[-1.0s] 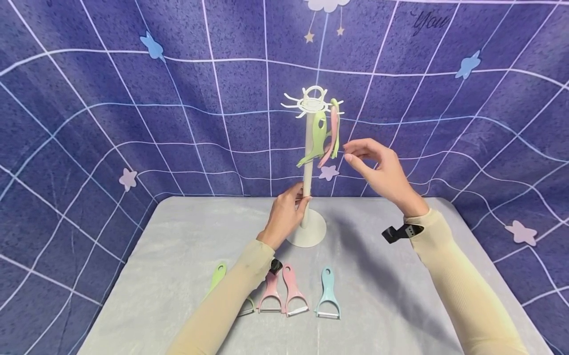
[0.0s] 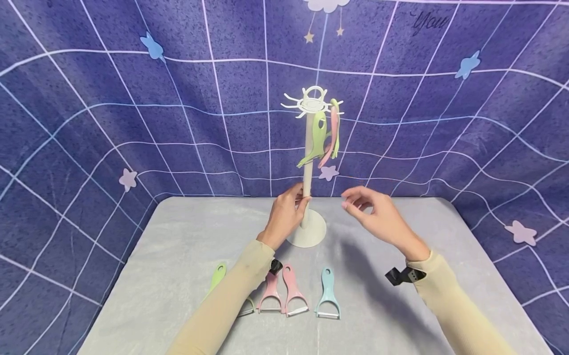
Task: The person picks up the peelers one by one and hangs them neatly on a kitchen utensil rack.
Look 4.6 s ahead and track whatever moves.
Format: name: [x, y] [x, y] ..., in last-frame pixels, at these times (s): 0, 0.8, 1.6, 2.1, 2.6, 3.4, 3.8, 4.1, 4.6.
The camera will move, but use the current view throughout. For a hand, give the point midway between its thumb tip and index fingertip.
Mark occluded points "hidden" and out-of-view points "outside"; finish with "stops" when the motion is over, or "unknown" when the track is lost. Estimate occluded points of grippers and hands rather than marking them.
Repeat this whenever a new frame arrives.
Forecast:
right hand: [336, 201] [330, 251] [327, 285] [323, 292] [321, 294] [321, 295] [323, 295] [325, 296] [329, 293]

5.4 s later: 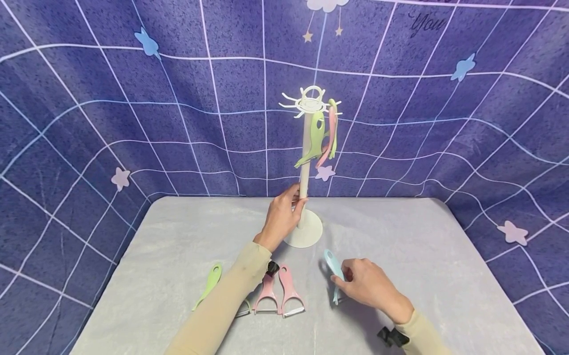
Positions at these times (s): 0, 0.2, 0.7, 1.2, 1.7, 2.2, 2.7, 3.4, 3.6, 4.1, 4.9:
light blue peeler: [336, 272] [339, 264] [348, 242] [356, 213] [361, 171] [353, 145] [347, 128] [337, 107] [335, 103] [333, 103] [339, 131]
right hand: [333, 280] [335, 272] [340, 251] [346, 216] [351, 174] [344, 146] [338, 128] [328, 111] [325, 112] [322, 115] [322, 118]

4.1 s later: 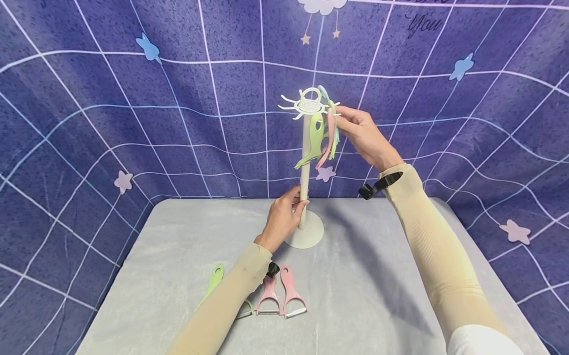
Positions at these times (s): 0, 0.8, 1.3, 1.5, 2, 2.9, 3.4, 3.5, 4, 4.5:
light blue peeler: [332, 105] [338, 132] [324, 117] stops
right hand: [321, 116] [321, 119] [322, 120] [324, 122] [330, 134] [339, 176] [328, 190] [324, 192] [312, 192] [305, 190]

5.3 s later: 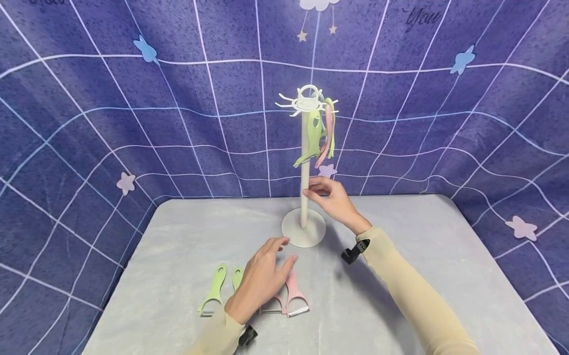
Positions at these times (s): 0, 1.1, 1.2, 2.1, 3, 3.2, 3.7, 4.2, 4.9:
pink peeler: [294, 291] [294, 291] [294, 291] [297, 282] [295, 273] [289, 267] [270, 241] [262, 211] [270, 162]
left hand: [287, 248] [289, 286] [290, 285] [292, 286] [285, 279] [281, 274] [265, 241] [257, 209] [268, 161]

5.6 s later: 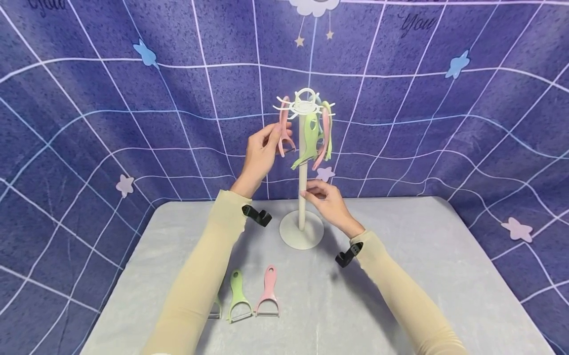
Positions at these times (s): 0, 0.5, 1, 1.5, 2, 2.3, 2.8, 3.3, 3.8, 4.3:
pink peeler: [284, 124] [288, 110] [290, 115] [291, 120] stops
left hand: [279, 124] [282, 113] [284, 114] [285, 117] [284, 121] [280, 125] [271, 159] [268, 196] [273, 229] [276, 255]

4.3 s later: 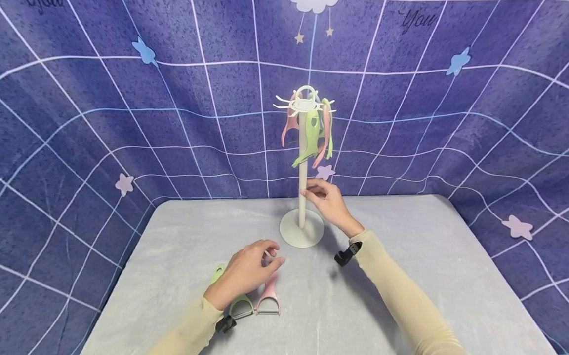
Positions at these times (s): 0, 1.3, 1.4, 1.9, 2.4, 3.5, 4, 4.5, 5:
pink peeler: [269, 291] [269, 291] [269, 291] [273, 282] [271, 283] [267, 273] [265, 255] [261, 230] [262, 207]
left hand: [275, 254] [265, 283] [265, 283] [264, 285] [263, 286] [261, 272] [262, 251] [258, 223] [259, 201]

